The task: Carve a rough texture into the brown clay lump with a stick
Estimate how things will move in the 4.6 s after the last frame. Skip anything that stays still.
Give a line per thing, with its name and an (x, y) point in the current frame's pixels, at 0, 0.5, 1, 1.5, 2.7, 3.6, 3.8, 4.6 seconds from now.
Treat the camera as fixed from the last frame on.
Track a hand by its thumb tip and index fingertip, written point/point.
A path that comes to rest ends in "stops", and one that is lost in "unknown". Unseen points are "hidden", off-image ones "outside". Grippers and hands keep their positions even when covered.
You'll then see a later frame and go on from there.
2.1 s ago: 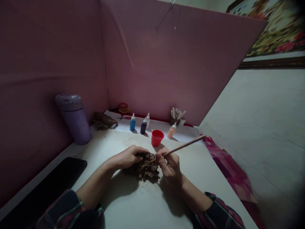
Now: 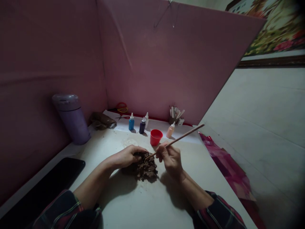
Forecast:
long wooden stick: (175, 141) (168, 149) (166, 145) (182, 141) (184, 138) (171, 139) (166, 141) (174, 143)
right hand: (160, 147)/(158, 154) (153, 155)/(152, 159) (152, 154)/(151, 160) (162, 146)/(160, 154) (161, 146)/(158, 154) (159, 145)/(158, 154) (154, 151)/(153, 159) (157, 152)/(156, 159)

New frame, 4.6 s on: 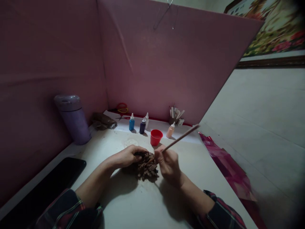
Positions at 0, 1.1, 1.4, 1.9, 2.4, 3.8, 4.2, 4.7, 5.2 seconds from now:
long wooden stick: (174, 142) (165, 138) (166, 139) (173, 128) (179, 134) (179, 143) (179, 144) (162, 140) (187, 135)
right hand: (157, 152)/(156, 158) (153, 150)/(150, 157) (156, 147)/(154, 155) (162, 131)/(161, 135) (167, 138)/(164, 146) (157, 149)/(155, 157) (156, 150)/(155, 157) (154, 151)/(153, 157) (169, 133)/(166, 135)

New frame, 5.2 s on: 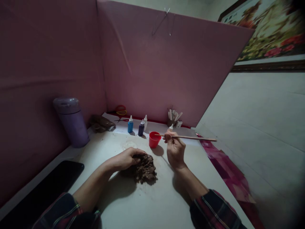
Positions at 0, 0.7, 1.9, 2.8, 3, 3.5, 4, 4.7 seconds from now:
long wooden stick: (185, 137) (163, 139) (174, 137) (168, 142) (158, 144) (163, 144) (162, 142) (172, 138)
right hand: (168, 135)/(165, 137) (152, 152)/(152, 159) (162, 143)/(160, 152) (155, 150)/(154, 158) (149, 156)/(147, 160) (153, 153)/(152, 160) (152, 154)/(151, 161) (160, 144)/(157, 153)

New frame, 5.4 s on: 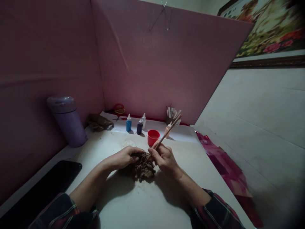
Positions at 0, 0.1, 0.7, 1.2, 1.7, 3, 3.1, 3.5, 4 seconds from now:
long wooden stick: (163, 138) (162, 139) (163, 143) (164, 141) (162, 140) (177, 135) (171, 135) (173, 141) (177, 146)
right hand: (149, 149)/(150, 154) (150, 149)/(150, 154) (150, 153)/(151, 158) (150, 152)/(152, 156) (151, 152)/(151, 156) (157, 145)/(157, 150) (158, 143)/(158, 149) (157, 148)/(158, 153) (157, 151)/(157, 157)

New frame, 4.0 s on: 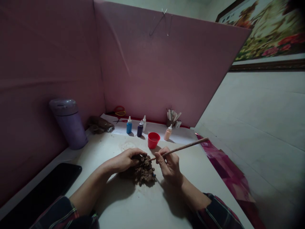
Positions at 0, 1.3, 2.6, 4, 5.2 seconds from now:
long wooden stick: (178, 149) (171, 145) (165, 143) (182, 143) (179, 166)
right hand: (157, 154)/(157, 160) (152, 156)/(152, 161) (151, 154)/(152, 159) (164, 145)/(162, 151) (154, 168)/(151, 173)

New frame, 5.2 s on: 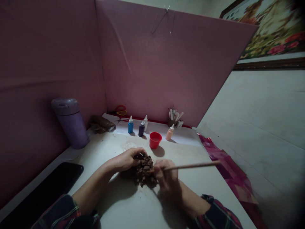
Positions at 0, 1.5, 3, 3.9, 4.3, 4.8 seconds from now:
long wooden stick: (182, 167) (179, 142) (183, 147) (182, 147) (183, 147) (181, 146)
left hand: (142, 163)/(149, 159) (145, 169)/(147, 160) (146, 163)/(151, 159) (147, 160)/(149, 158) (142, 159)/(149, 158) (145, 159)/(150, 154)
right hand: (156, 169)/(153, 173) (165, 146)/(163, 154) (162, 151)/(161, 158) (161, 151)/(160, 157) (161, 150)/(160, 155) (164, 148)/(162, 153)

